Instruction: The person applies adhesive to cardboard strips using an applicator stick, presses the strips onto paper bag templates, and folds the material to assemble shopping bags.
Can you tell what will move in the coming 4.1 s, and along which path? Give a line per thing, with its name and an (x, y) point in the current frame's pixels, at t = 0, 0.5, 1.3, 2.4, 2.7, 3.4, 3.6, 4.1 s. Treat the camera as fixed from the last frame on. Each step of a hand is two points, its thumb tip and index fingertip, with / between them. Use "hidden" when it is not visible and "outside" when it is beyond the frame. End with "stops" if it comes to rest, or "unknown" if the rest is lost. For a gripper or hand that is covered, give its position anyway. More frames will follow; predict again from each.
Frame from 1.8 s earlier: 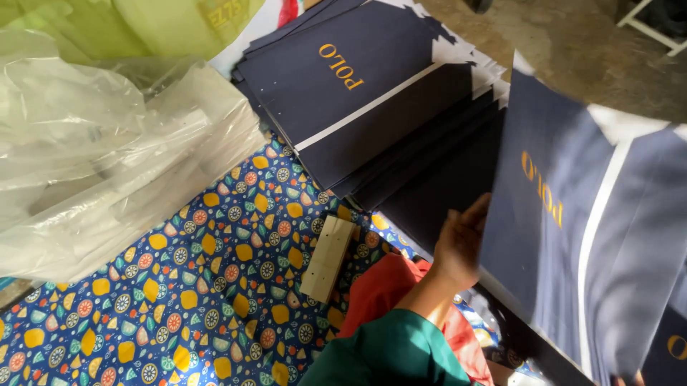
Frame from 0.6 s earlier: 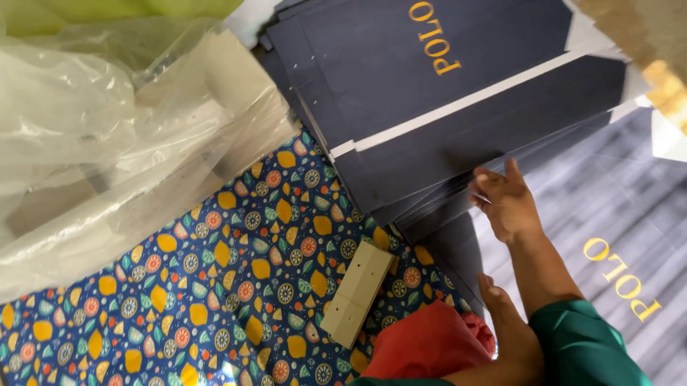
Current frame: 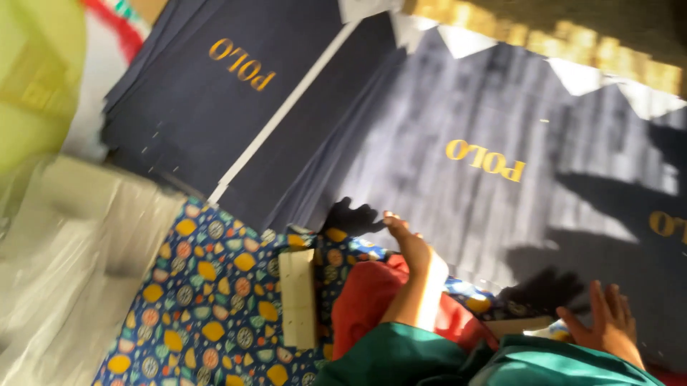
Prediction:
flat navy bag template with beige back: (526, 182) (526, 182) (526, 182) (545, 217) (572, 230) outside (571, 105) (582, 185)
left hand: (386, 222)/(388, 214) (447, 217)/(428, 199) (513, 272)/(512, 238) (522, 315)/(513, 305) (556, 352)/(568, 326) outside (620, 287)/(610, 265) (482, 259)/(476, 270)
right hand: (559, 309)/(594, 276) (537, 320)/(557, 283) (545, 291)/(564, 267) outside/(647, 323) (651, 341)/(658, 329) outside outside outside

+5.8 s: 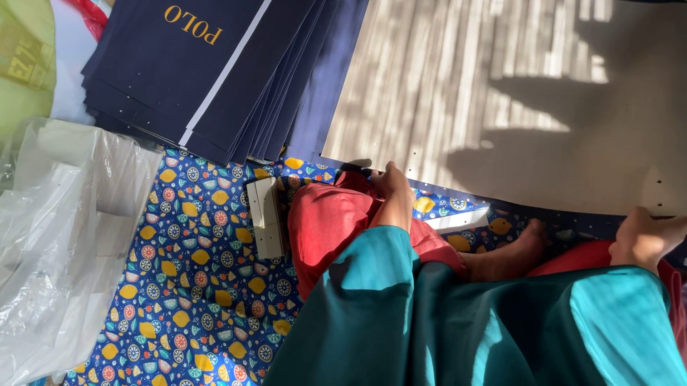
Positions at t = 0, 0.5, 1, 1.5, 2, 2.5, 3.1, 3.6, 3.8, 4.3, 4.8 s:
flat navy bag template with beige back: (526, 96) (518, 87) (516, 93) (522, 98) (531, 105) (532, 102) (576, 108) (555, 103) (550, 100) (588, 110) (589, 110)
left hand: (390, 167)/(374, 169) (401, 175)/(394, 179) (450, 183)/(453, 190) (450, 181)/(453, 184) (400, 158)/(392, 159) (378, 134)/(369, 126) (447, 157)/(446, 163) (456, 152)/(451, 149) (463, 157)/(452, 151) (507, 171)/(511, 159) (500, 171)/(507, 167)
right hand: (678, 264)/(658, 231) (675, 205)/(664, 207) (650, 202)/(645, 220) (658, 217)/(648, 206) (632, 219)/(666, 215) (638, 207)/(665, 209) (454, 162)/(454, 149) (451, 158)/(460, 145) (456, 155)/(457, 141) (515, 177)/(512, 171) (513, 182)/(509, 175)

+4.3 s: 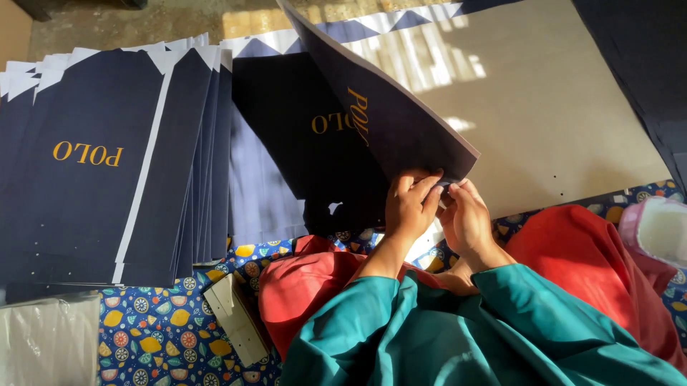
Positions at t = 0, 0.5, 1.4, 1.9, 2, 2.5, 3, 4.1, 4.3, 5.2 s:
flat navy bag template with beige back: (483, 113) (483, 112) (478, 110) (452, 122) (457, 129) (450, 132) (495, 111) (457, 122) (494, 118) (444, 116)
left hand: (442, 187)/(441, 175) (437, 189)/(441, 184) (424, 184)/(424, 188) (381, 216)/(366, 201) (359, 212)/(344, 203) (313, 209)/(292, 227) (507, 194)/(500, 171) (488, 176)/(485, 172) (496, 189)/(490, 183) (416, 253)/(411, 239)
right hand: (451, 187)/(446, 183) (452, 191)/(447, 186) (436, 188)/(427, 186) (395, 223)/(385, 206) (411, 239)/(402, 227) (528, 188)/(509, 197) (522, 170)/(512, 174) (525, 172)/(512, 170) (517, 193)/(503, 191) (489, 206)/(484, 203)

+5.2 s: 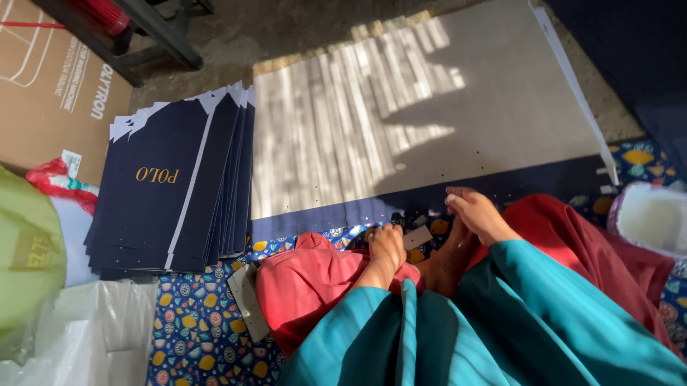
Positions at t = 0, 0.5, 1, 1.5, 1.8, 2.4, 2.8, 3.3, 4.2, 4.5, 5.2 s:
white punched cardboard strips: (415, 238) (424, 220) (446, 252) (472, 263) (532, 204) (511, 222) (518, 234) (525, 239) (520, 238) stops
thin glue applicator stick: hidden hidden hidden hidden hidden hidden hidden hidden (669, 243) (669, 243) (658, 235)
left hand: (399, 248)/(396, 235) (420, 238)/(416, 241) (453, 246)/(443, 243) (471, 256)/(469, 252) (488, 220)/(474, 190) (484, 232)/(483, 230) (488, 238)/(489, 228) (496, 240)/(496, 228) (488, 236)/(489, 225) stops
right hand: (444, 196)/(446, 195) (423, 231)/(428, 205) (463, 226)/(460, 219) (489, 237)/(490, 228) (570, 229)/(563, 230) (554, 225)/(563, 212) (586, 214)/(586, 202) (595, 232)/(599, 211) outside (625, 262)/(686, 238) (674, 240)/(672, 234)

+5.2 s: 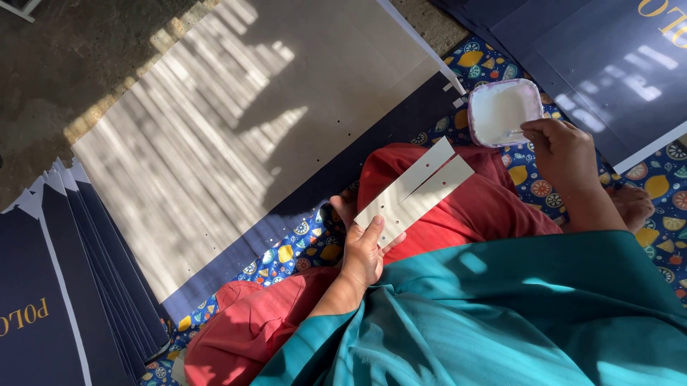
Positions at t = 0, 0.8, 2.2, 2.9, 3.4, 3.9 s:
right hand: (530, 131)/(526, 126) (529, 91)/(527, 99) (513, 109)/(528, 111) (529, 99)/(540, 107) (520, 103)/(537, 110) (522, 101)/(539, 109)

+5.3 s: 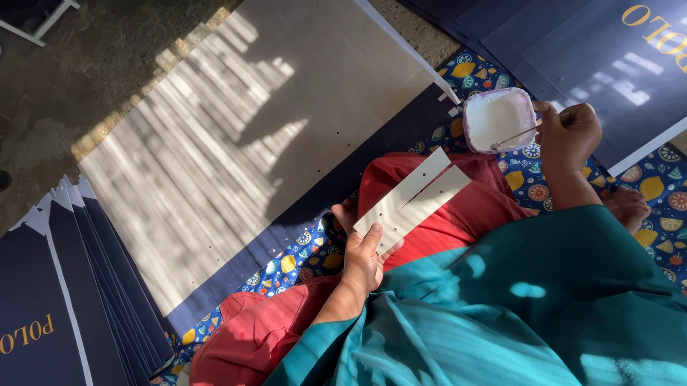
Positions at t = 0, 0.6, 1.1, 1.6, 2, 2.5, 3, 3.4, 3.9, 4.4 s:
white punched cardboard strips: (412, 200) (408, 196) (405, 198) (404, 199) (408, 200) (407, 197) (389, 199) (385, 208) (385, 216) (389, 213)
thin glue applicator stick: (515, 136) (479, 164) (426, 182) (417, 191) (402, 199) (387, 212) (392, 225) (404, 220) (411, 216) (390, 251)
left hand: (378, 223)/(379, 210) (375, 218)/(373, 205) (377, 217)/(371, 196) (374, 219)/(365, 195) (375, 220)/(369, 198) (372, 221)/(367, 200) (358, 228)/(351, 211) (358, 237)/(351, 219) (361, 245)/(354, 222) (357, 240)/(341, 218)
right hand: (541, 99)/(564, 124) (531, 144)/(538, 149) (452, 169)/(471, 175) (440, 183)/(438, 178) (421, 195)/(421, 191) (404, 218)/(405, 210) (414, 225)/(411, 220) (425, 227)/(421, 220) (439, 213)/(434, 214) (412, 249)/(408, 245)

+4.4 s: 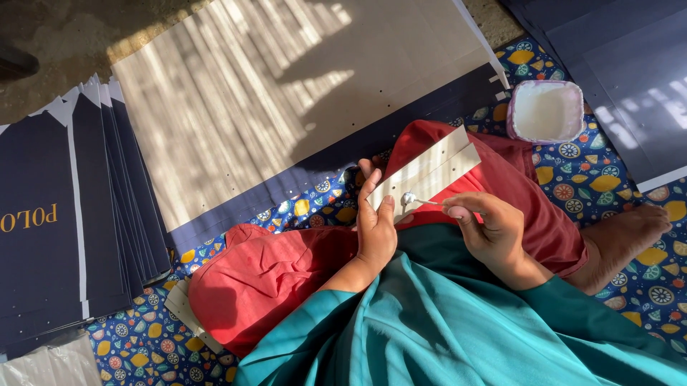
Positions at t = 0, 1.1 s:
thin glue applicator stick: (425, 202) (458, 178)
right hand: (449, 203)/(445, 199) (486, 176)/(481, 182)

